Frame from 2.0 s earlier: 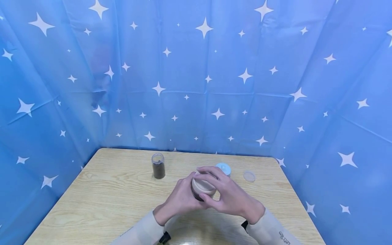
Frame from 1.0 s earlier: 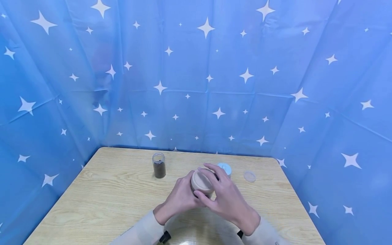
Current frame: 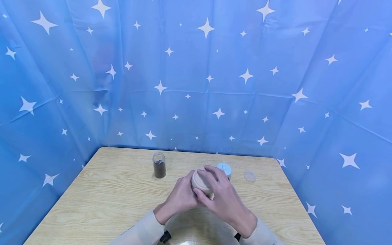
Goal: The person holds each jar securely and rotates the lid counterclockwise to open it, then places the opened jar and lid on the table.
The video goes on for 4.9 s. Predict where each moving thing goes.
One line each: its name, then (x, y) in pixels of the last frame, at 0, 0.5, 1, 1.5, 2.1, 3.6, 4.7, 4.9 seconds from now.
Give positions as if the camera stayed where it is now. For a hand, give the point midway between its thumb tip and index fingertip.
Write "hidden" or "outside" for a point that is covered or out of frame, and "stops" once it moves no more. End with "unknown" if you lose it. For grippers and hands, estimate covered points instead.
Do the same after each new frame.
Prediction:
wide clear jar with dark contents: (196, 191) (198, 194) (202, 196) (202, 196) (200, 195) (197, 192) (202, 198) (203, 199)
right hand: (201, 181) (201, 183) (204, 185) (204, 186) (202, 185) (200, 183) (204, 192) (203, 192)

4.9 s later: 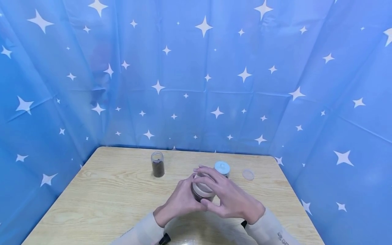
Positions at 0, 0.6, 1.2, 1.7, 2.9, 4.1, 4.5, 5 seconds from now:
right hand: (201, 191) (201, 180) (201, 183) (200, 182) (200, 186) (200, 179) (200, 180) (201, 184)

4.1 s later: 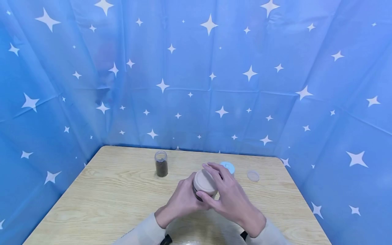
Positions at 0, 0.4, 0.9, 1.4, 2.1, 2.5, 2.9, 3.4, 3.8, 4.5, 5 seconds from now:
large beige lid: (206, 182) (207, 182) (208, 184) (209, 188) (208, 187) (207, 184) (208, 184) (208, 184) (209, 185) (215, 181) (230, 174)
right hand: (204, 179) (204, 180) (205, 184) (209, 190) (208, 189) (205, 181) (205, 182) (205, 182) (207, 186) (214, 181) (229, 171)

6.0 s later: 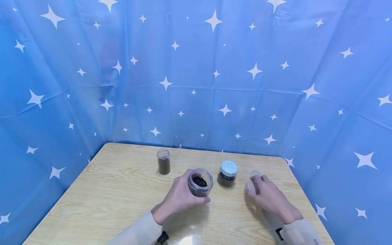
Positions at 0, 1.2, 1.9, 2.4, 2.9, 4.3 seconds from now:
wide clear jar with dark contents: (200, 184) (194, 167) (192, 164) stops
left hand: (210, 187) (203, 169) (200, 167) (199, 167) (196, 166) (209, 162)

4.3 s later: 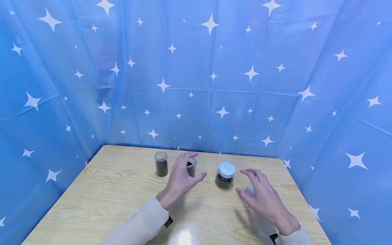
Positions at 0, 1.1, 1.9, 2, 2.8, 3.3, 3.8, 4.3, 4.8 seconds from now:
small rounded jar with dark contents: (224, 181) (224, 181) (224, 178) (224, 178) (219, 179) (211, 182) (207, 184) (204, 186) (202, 188)
light blue lid: (227, 169) (227, 169) (227, 170) (227, 171) (222, 172) (214, 174) (210, 177) (209, 178) (206, 180)
left hand: (207, 164) (227, 173) (232, 176) (232, 176) (227, 178) (220, 179) (217, 183) (216, 185) (215, 187)
right hand: (244, 180) (234, 172) (228, 170) (227, 170) (220, 168) (213, 172) (209, 176) (208, 177) (205, 178)

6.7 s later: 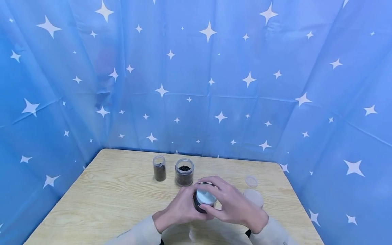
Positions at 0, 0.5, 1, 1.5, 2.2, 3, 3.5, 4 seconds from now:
small rounded jar with dark contents: (200, 203) (200, 200) (199, 199) stops
light blue lid: (206, 196) (205, 192) (206, 189) stops
left hand: (217, 202) (215, 199) (214, 199) (214, 198) (214, 196) (218, 194) (217, 195) (215, 195)
right hand: (202, 196) (203, 190) (203, 190) (203, 190) (201, 187) (205, 193) (204, 191) (201, 189)

